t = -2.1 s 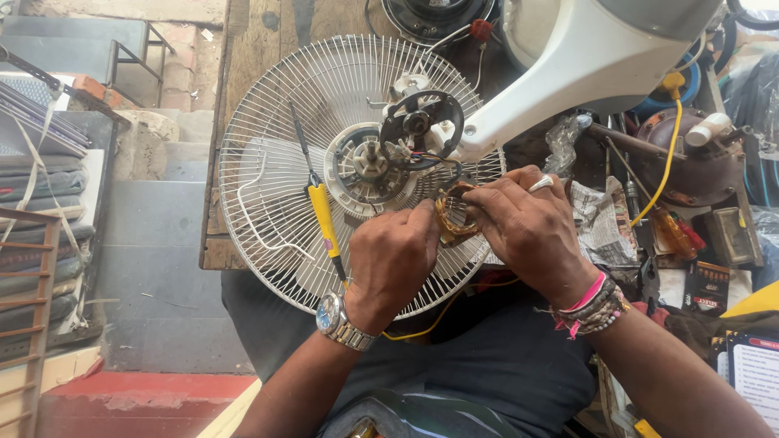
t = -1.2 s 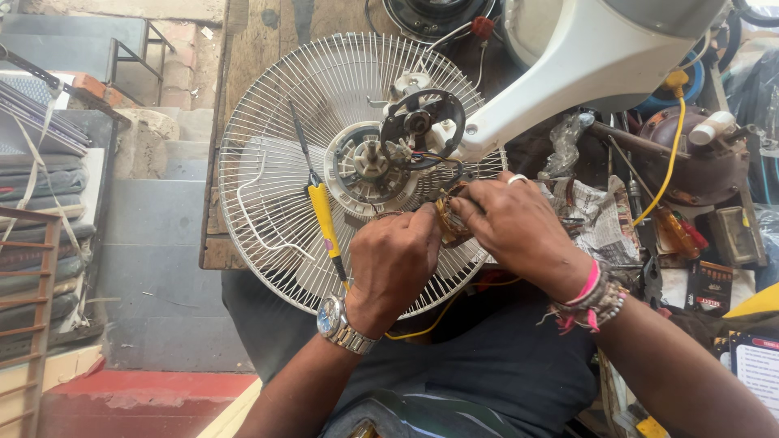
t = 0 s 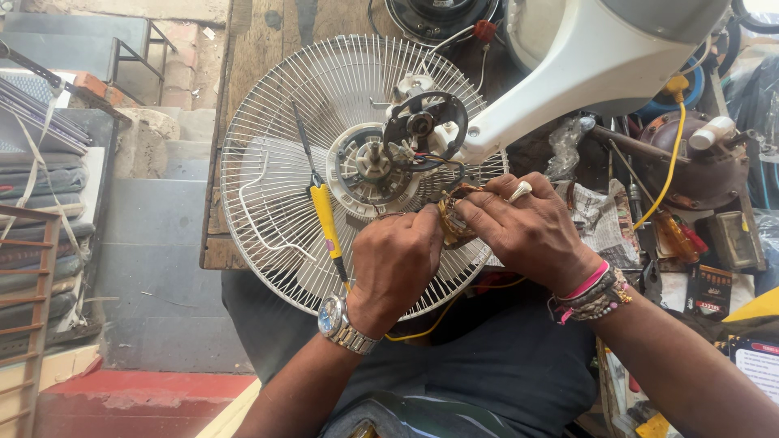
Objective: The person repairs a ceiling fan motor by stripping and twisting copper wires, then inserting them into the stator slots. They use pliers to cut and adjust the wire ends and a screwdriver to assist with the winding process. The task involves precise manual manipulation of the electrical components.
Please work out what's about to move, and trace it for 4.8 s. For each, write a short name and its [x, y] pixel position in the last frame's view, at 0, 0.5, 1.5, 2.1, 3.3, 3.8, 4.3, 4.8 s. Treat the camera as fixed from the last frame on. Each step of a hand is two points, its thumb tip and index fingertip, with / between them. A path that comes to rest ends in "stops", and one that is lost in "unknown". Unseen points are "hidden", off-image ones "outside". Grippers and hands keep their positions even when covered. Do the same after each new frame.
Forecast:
left hand: [440, 221]/[432, 214] [439, 221]/[433, 211] [440, 225]/[433, 216] [446, 271]/[445, 258] [450, 221]/[444, 206] [450, 219]/[448, 202] [451, 213]/[452, 195] [453, 211]/[450, 194]
right hand: [477, 217]/[461, 200] [456, 199]/[470, 205] [472, 211]/[470, 181] [468, 273]/[468, 255] [469, 220]/[465, 199] [460, 207]/[470, 204] [461, 203]/[469, 202] [471, 199]/[472, 192]

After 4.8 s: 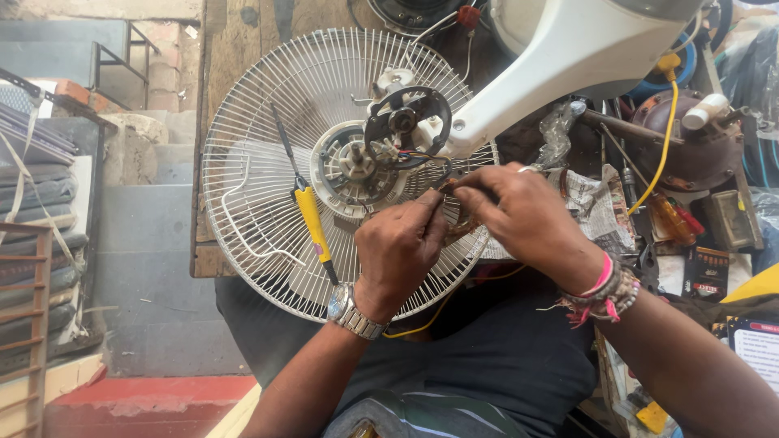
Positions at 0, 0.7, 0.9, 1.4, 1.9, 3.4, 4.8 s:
right hand: [461, 194]/[462, 187] [447, 200]/[465, 203] [468, 200]/[471, 188] [466, 209]/[454, 191] [460, 199]/[469, 208] [454, 207]/[460, 196] [463, 211]/[453, 190]

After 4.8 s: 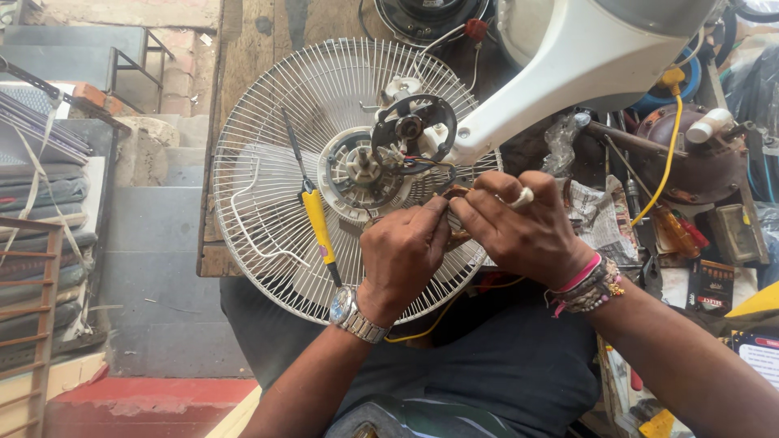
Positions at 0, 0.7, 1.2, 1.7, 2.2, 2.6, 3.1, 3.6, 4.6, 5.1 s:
red-handled scraping blade: hidden hidden hidden hidden hidden hidden hidden [396, 247] [394, 264] [403, 261]
thin copper wire strand: hidden hidden hidden hidden hidden hidden hidden hidden [378, 294] [351, 305]
left hand: [447, 215]/[444, 199] [447, 213]/[442, 199] [446, 216]/[443, 201] [446, 214]/[442, 200] [446, 214]/[441, 200] [444, 215]/[437, 202] [440, 221]/[434, 206] [406, 249]/[402, 239] [382, 298]/[378, 288] [353, 314]/[346, 303]
right hand: [466, 215]/[458, 195] [472, 219]/[458, 197] [459, 213]/[464, 202] [466, 216]/[456, 199] [454, 203]/[471, 205] [461, 195]/[475, 194] [456, 212]/[456, 196] [464, 216]/[464, 202] [418, 292]/[416, 270] [423, 297]/[420, 265]

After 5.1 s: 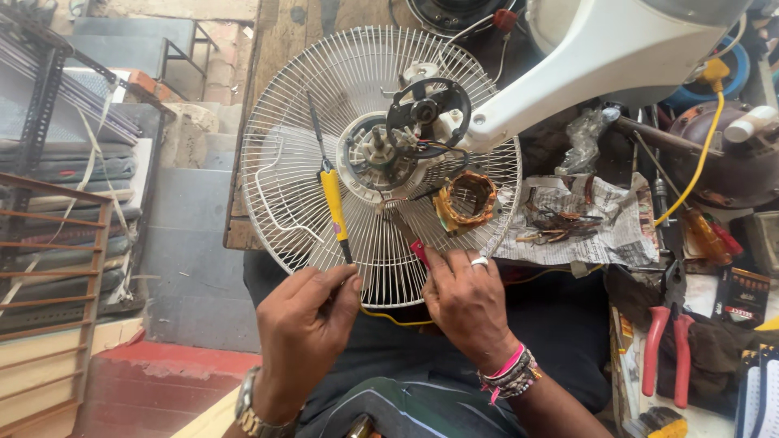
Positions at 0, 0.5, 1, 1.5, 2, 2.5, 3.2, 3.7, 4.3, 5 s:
red-handled scraping blade: [411, 238] [432, 265] [492, 254] [455, 226] [451, 220] [452, 222] [448, 219] [446, 216] [449, 218] [449, 223]
thin copper wire strand: [355, 273] [427, 231] [436, 223] [432, 222] [434, 219] stops
left hand: [357, 281]/[351, 271] [434, 232]/[421, 208] [430, 228]/[439, 219] [420, 230]/[436, 218] [421, 228]/[437, 214] [423, 227]/[439, 212] stops
right hand: [431, 276]/[429, 244] [439, 278]/[440, 268] [490, 284]/[496, 253] [465, 246]/[469, 213] [462, 240]/[463, 218] [462, 242]/[466, 221] [452, 239]/[458, 219] [451, 238]/[458, 217] [455, 239]/[460, 219] [454, 247]/[459, 223]

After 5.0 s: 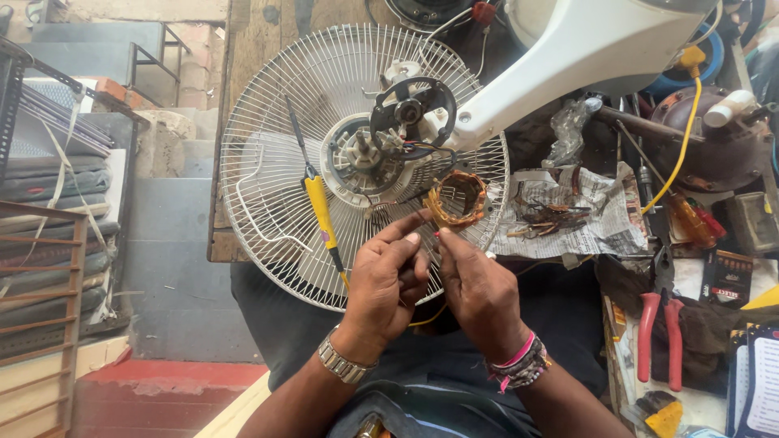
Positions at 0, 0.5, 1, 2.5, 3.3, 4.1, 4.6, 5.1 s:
red-handled scraping blade: [436, 230] [477, 251] [443, 244] [443, 229] [454, 240] [440, 234] [454, 245] [447, 240]
thin copper wire strand: [424, 221] [420, 232] [418, 232] [421, 225] [425, 238] stops
left hand: [414, 238]/[429, 214] [418, 237]/[415, 224] [415, 234]/[412, 227] [417, 243]/[415, 224] [407, 237]/[417, 238] stops
right hand: [442, 253]/[446, 228] [483, 259]/[483, 243] [453, 260]/[456, 240] [453, 239]/[453, 222] [467, 257]/[471, 239] [449, 252]/[454, 233] [466, 258]/[469, 242] [457, 257]/[458, 245]

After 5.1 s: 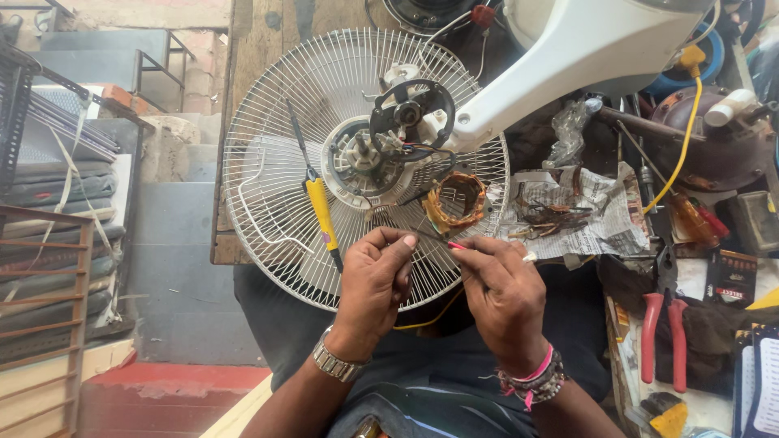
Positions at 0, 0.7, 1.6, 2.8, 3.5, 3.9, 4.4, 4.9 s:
copper-wound motor stator: [455, 202] [455, 202] [455, 202] [455, 202] [455, 202] [455, 202] [455, 202] [469, 193]
red-handled scraping blade: [446, 241] [435, 245] [394, 251] [374, 253] [528, 243] [574, 197] stops
thin copper wire strand: [421, 240] [420, 243] [398, 256] [388, 275] [405, 282] [459, 293] [476, 259] [482, 207]
left hand: [409, 238]/[413, 241] [409, 241]/[414, 242] [399, 258]/[398, 256] [387, 279]/[382, 271] [404, 284]/[400, 281] [457, 298]/[450, 291] [464, 273]/[455, 266] [454, 219]/[459, 202]
right hand: [456, 258]/[456, 246] [447, 263]/[447, 252] [402, 263]/[401, 252] [401, 283]/[391, 252] [531, 258]/[535, 247] [529, 244]/[532, 236] [492, 244]/[486, 234] [506, 217]/[501, 208]

